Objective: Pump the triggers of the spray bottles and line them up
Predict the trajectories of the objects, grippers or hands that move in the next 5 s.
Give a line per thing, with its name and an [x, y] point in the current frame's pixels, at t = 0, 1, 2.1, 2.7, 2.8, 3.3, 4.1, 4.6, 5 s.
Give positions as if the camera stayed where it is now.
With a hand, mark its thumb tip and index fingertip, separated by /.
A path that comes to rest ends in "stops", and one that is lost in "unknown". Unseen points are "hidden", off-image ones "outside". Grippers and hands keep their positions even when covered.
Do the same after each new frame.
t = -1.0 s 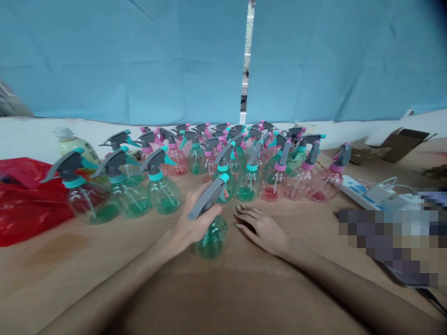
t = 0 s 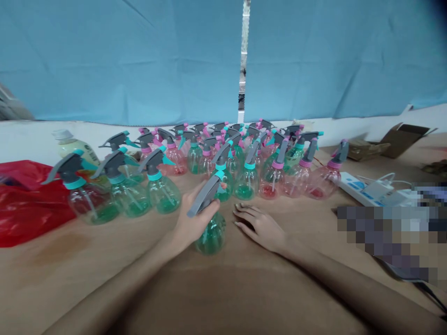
green spray bottle with grey and teal trigger: [209, 221] [209, 222] [207, 220] [201, 221] [201, 218] [191, 191] [190, 179] stops
left hand: [218, 201]/[224, 185] [218, 201]/[223, 192] [215, 198]/[220, 187] [216, 200]/[211, 182] [211, 209]/[200, 184] [179, 243]/[178, 225] [179, 244]/[182, 229] [176, 239]/[183, 234] [180, 241]/[185, 237]
right hand: [239, 225]/[233, 214] [239, 226]/[232, 215] [237, 230]/[231, 215] [197, 238]/[204, 206] [199, 231]/[202, 208] [182, 200]/[199, 183] [190, 191]/[201, 176] [217, 179]/[230, 166] [210, 181]/[224, 173]

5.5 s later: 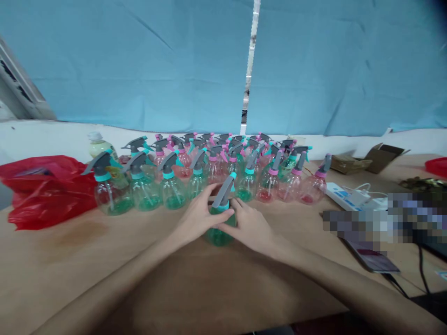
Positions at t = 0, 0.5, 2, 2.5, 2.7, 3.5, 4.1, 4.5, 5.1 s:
left hand: [229, 209]/[224, 187] [226, 206]/[232, 194] [223, 202]/[229, 197] [224, 202]/[233, 187] [224, 202]/[232, 187] [223, 200]/[230, 193] stops
right hand: [216, 222]/[224, 205] [225, 239]/[226, 212] [242, 227]/[236, 213] stops

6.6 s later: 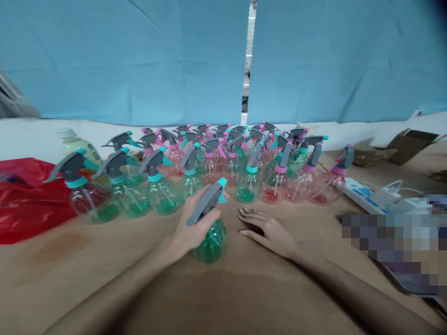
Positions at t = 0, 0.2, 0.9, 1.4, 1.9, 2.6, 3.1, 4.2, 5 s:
left hand: [218, 208]/[224, 202] [218, 208]/[224, 201] [219, 209]/[225, 198] [219, 208]/[222, 203] [218, 207]/[224, 201] [218, 207]/[224, 202] [219, 207]/[224, 202] [218, 207]/[225, 201] [221, 204]/[228, 193]

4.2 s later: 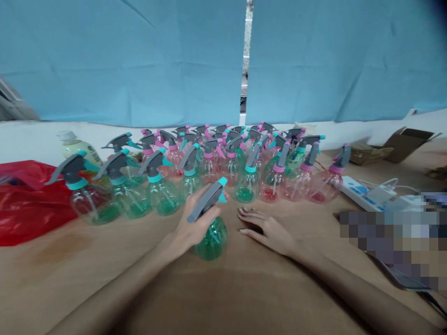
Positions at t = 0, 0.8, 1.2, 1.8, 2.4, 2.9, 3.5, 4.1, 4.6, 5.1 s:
green spray bottle with grey and teal trigger: [210, 224] [210, 223] [209, 225] [209, 231] [217, 193] [217, 182] [221, 179] stops
green spray bottle with grey and teal trigger: [247, 178] [247, 178] [247, 178] [247, 178] [247, 178] [247, 178] [247, 178] [249, 181] [249, 231] [206, 230]
left hand: [218, 206]/[224, 201] [221, 204]/[227, 192] [221, 201]/[226, 195] [227, 203]/[227, 198] [201, 235]/[203, 224] [206, 244]/[211, 228] [204, 236]/[208, 227] [225, 219]/[228, 213] [266, 207]/[261, 188] [213, 209]/[220, 194]

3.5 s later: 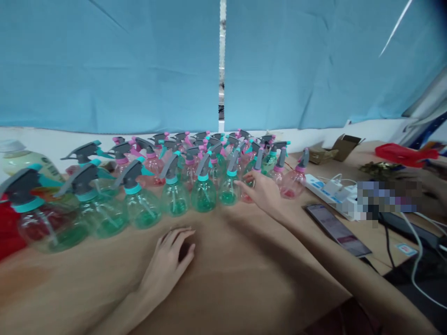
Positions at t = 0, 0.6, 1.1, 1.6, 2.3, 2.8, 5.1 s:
green spray bottle with grey and teal trigger: [229, 182] [232, 186] [236, 232] [195, 238] stops
left hand: [191, 245]/[195, 235] [212, 224]/[214, 218] [249, 208]/[244, 192] [201, 216]/[206, 201] [200, 218]/[207, 210] [202, 217]/[209, 206] [203, 216]/[207, 212]
right hand: [238, 182]/[244, 179] [225, 188]/[237, 180] [223, 249]/[232, 215] [216, 263]/[211, 230] [222, 259]/[214, 229] [224, 259]/[215, 229] [223, 251]/[214, 230]

